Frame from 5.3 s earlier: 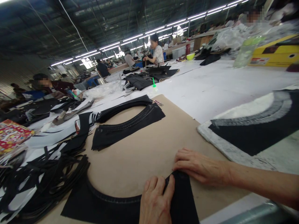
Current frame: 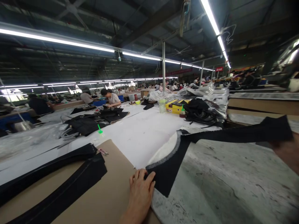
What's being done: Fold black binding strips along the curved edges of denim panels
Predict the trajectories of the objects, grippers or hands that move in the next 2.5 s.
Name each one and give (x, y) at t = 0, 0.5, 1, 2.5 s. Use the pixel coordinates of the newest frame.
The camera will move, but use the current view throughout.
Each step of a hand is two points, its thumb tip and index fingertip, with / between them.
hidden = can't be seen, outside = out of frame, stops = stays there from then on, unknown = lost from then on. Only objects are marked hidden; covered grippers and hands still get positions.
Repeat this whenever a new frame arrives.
left hand: (151, 182)/(156, 174) (150, 183)/(156, 175) (148, 189)/(144, 174) unknown

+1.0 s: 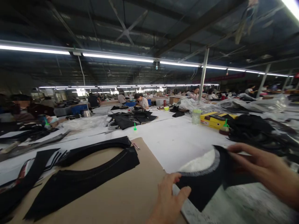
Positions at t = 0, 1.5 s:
black curved denim panel with gray edge: (241, 169) outside
left hand: (186, 192)/(181, 178) outside
right hand: (216, 155)/(216, 155) outside

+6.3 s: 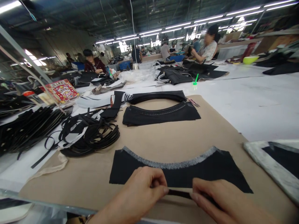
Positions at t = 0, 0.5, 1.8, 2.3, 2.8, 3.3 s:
black curved denim panel with gray edge: (175, 175) (174, 175) (173, 176) (170, 177) (170, 174) (170, 172)
black binding strip: (179, 194) (172, 168) (172, 168) (171, 168) (175, 168) (179, 167)
left hand: (165, 191)/(167, 196) (160, 166)/(161, 168) (161, 166)/(162, 167) (159, 165)/(158, 160) (177, 177)/(183, 171) (177, 176)/(184, 167)
right hand: (189, 187)/(200, 205) (182, 165)/(188, 176) (182, 164)/(186, 173) (181, 166)/(185, 169) (183, 166)/(188, 164) (205, 162)/(208, 166)

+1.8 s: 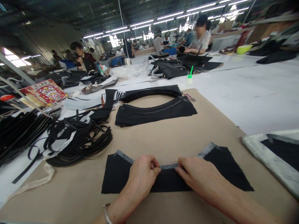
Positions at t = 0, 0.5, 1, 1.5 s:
black binding strip: (169, 170) (168, 171) (172, 171) (176, 170)
left hand: (157, 170)/(159, 171) (155, 168)/(154, 163) (175, 184)/(180, 175) (174, 180)/(182, 170)
right hand: (180, 166)/(184, 175) (179, 167)/(183, 170) (181, 167)/(185, 165) (203, 162)/(206, 165)

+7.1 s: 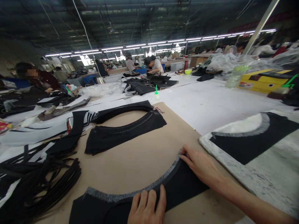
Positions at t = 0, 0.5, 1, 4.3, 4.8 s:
black curved denim panel with gray edge: (147, 198) (140, 204) (148, 201) hidden (146, 200)
black binding strip: (150, 191) (144, 195) (140, 198) hidden (144, 194)
left hand: (156, 198)/(162, 187) (159, 203)/(163, 186) (117, 213)/(123, 198) unknown
right hand: (184, 155)/(185, 157) (183, 173)/(175, 171) (157, 202)/(141, 198) unknown

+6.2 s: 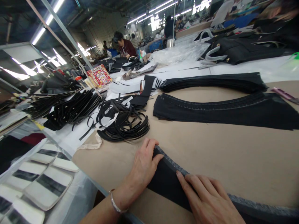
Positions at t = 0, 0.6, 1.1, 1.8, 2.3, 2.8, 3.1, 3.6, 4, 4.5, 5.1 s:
black curved denim panel with gray edge: (236, 213) (233, 210) (234, 216) (227, 211) (227, 211) (225, 211) (223, 207) (219, 206) (219, 205) (228, 211) (252, 223)
black binding strip: (235, 207) (233, 206) (235, 211) (225, 203) (224, 203) (224, 203) (221, 199) (219, 200) (217, 199) (231, 208) (253, 218)
left hand: (159, 154)/(160, 147) (151, 161)/(162, 155) (155, 152)/(164, 146) (157, 151)/(161, 154) (155, 150)/(162, 157) (147, 151)/(157, 153) (147, 155)/(157, 155) (144, 156)/(156, 154) (144, 157)/(155, 154) (140, 157)/(155, 155) (161, 161)/(172, 164)
right hand: (198, 199)/(178, 176) (199, 199)/(178, 177) (176, 170)/(171, 160) (169, 163)/(165, 161) (176, 170)/(162, 162) (174, 170)/(162, 161) (173, 170)/(159, 156) (167, 165)/(154, 149) (164, 162)/(153, 148) (166, 164)/(153, 144) (181, 177)/(173, 170)

